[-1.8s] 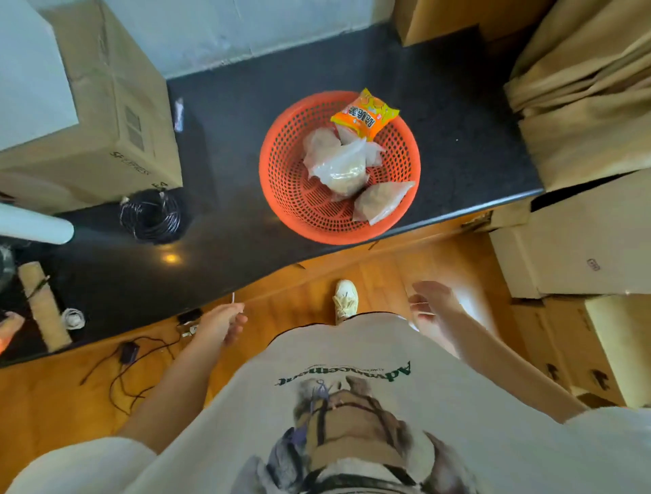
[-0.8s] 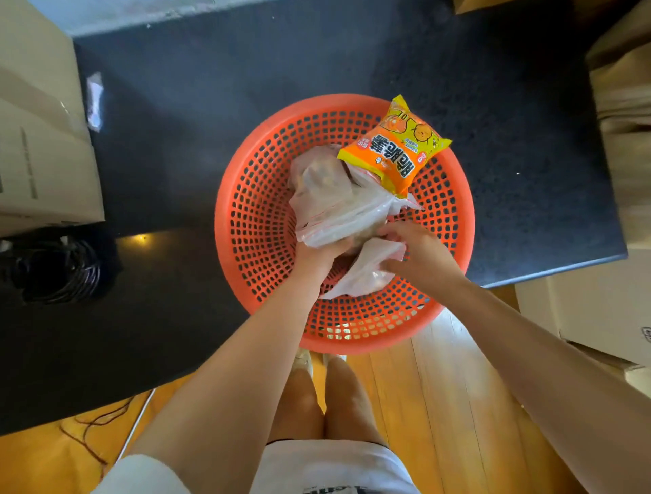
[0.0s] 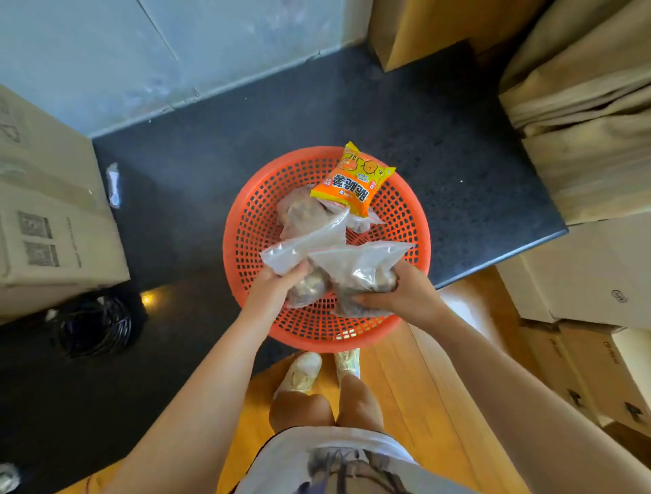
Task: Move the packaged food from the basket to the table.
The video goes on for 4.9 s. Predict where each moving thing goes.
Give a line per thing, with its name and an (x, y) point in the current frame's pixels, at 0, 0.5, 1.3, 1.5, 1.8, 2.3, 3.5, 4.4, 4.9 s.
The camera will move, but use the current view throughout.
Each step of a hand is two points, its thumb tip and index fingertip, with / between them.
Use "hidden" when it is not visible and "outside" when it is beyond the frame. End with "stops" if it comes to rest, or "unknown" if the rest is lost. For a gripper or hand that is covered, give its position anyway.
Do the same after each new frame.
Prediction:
clear zip bag of nuts and seeds: (305, 263) (322, 333) outside outside hidden hidden hidden hidden outside
clear zip bag of nuts and seeds: (361, 275) (478, 464) outside outside outside hidden hidden hidden outside
left hand: (308, 267)/(311, 255) (308, 332)/(329, 304) outside unknown
right hand: (351, 300)/(360, 268) (426, 493)/(458, 438) unknown

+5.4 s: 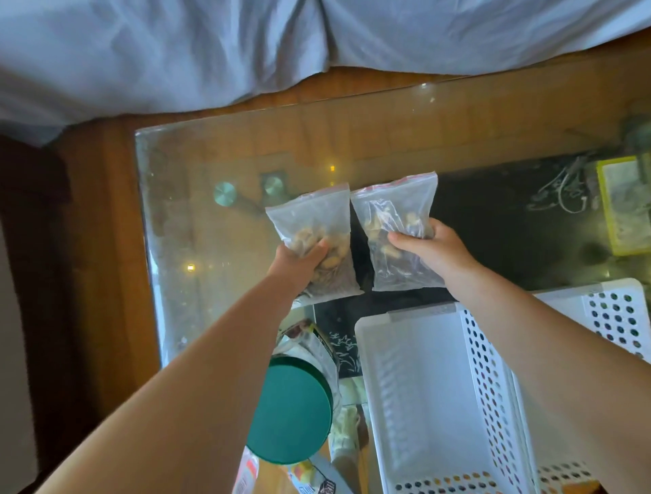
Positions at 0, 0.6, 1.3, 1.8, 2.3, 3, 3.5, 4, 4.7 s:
clear zip bag of nuts and seeds: (399, 232) (407, 232) (423, 239) (423, 239) (423, 239) hidden hidden hidden hidden
left hand: (326, 237)/(304, 248) (333, 243)/(299, 251) (298, 352)/(306, 327) outside outside outside outside unknown
right hand: (386, 233)/(396, 224) (400, 232)/(421, 226) (517, 407)/(508, 347) outside outside outside outside outside unknown

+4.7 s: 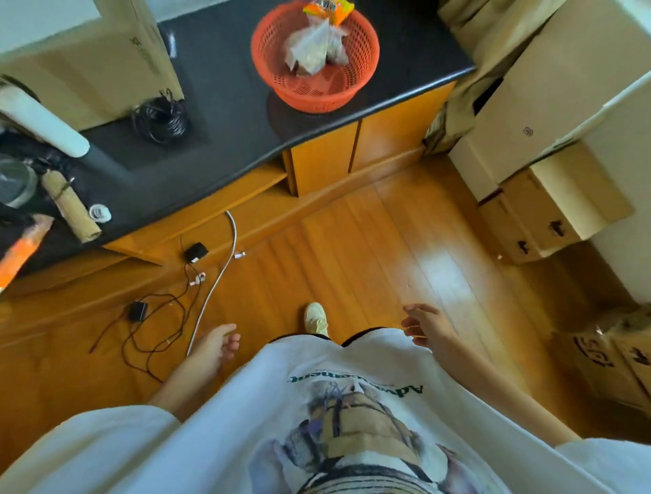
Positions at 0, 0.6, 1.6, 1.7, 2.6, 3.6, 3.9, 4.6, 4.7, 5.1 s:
clear zip bag of nuts and seeds: (307, 47) (307, 47) (303, 46) (302, 50) (297, 50) (332, 7) (373, 88) outside outside outside
clear zip bag of nuts and seeds: (337, 46) (337, 46) (337, 46) (337, 46) (343, 56) (411, 68) (423, 164) outside outside outside
left hand: (235, 327)/(238, 335) (275, 174)/(278, 172) (279, 36)/(297, 20) (281, 35)/(303, 19) (291, 40)/(291, 40) outside/(349, 9) (373, 79)/(390, 77) outside outside outside
right hand: (408, 311)/(403, 311) (401, 200)/(399, 206) (336, 64)/(350, 44) (335, 65)/(348, 43) (336, 56)/(341, 48) (396, 80)/(407, 65) (418, 156)/(432, 159) outside outside outside

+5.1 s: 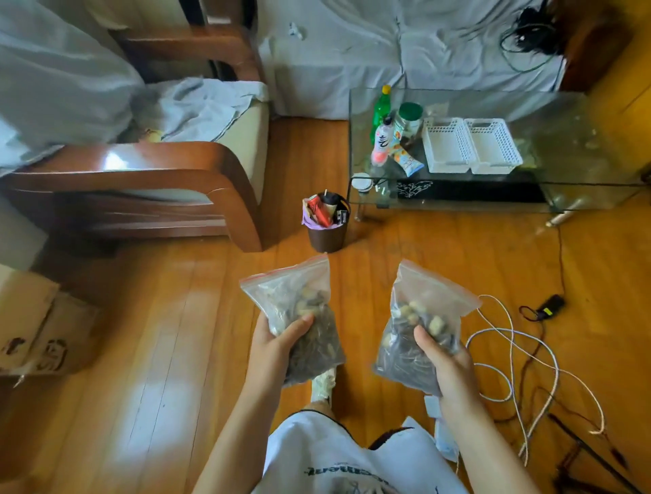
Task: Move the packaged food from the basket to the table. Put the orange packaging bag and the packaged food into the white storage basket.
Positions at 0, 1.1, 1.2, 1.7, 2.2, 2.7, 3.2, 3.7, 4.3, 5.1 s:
clear zip bag of nuts and seeds: (300, 321) (535, 93) (525, 96) (515, 61) (521, 61) (489, 89) (470, 118) (472, 118) (477, 109) (477, 109)
clear zip bag of nuts and seeds: (422, 328) (615, 121) (615, 114) (614, 56) (567, 67) (525, 92) (504, 114) (500, 116) (506, 112) (506, 112)
left hand: (311, 320)/(299, 298) (548, 90)/(537, 87) (533, 98)/(527, 87) (520, 63)/(517, 56) (524, 62)/(520, 56) (494, 88)/(487, 86) (477, 115)/(466, 118) (476, 115)/(462, 117) (489, 95)/(482, 98) (475, 173)/(470, 177)
right hand: (412, 331)/(415, 319) (609, 118)/(608, 119) (611, 112)/(605, 115) (610, 56)/(613, 56) (562, 68)/(564, 68) (520, 92)/(521, 93) (498, 114)/(503, 115) (498, 113)/(502, 119) (517, 99)/(518, 105) (489, 122)/(491, 122)

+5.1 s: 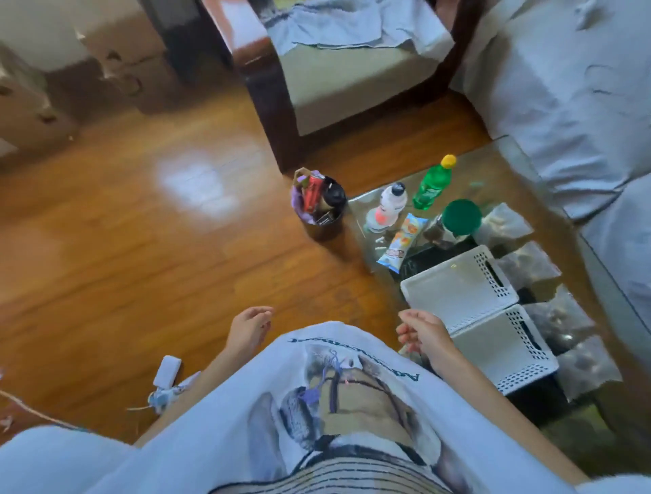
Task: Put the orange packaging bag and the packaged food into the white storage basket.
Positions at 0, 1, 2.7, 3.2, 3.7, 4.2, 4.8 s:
left hand: (267, 316)/(273, 314) (7, 365)/(24, 362) unknown
right hand: (401, 316)/(399, 319) (115, 238)/(122, 241) outside outside outside outside outside

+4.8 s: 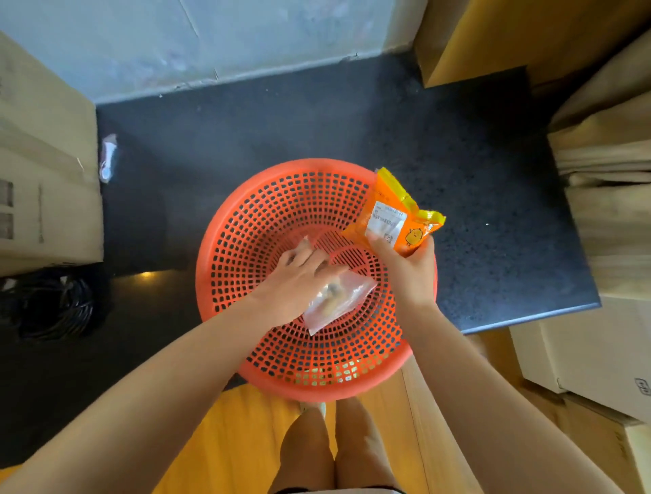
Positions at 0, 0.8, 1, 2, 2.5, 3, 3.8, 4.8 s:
clear zip bag of nuts and seeds: (332, 290) outside outside hidden hidden hidden hidden outside
orange snack packet: (395, 219) outside outside hidden hidden hidden hidden outside
left hand: (300, 286)/(343, 263) outside unknown
right hand: (367, 234)/(393, 228) outside outside outside unknown

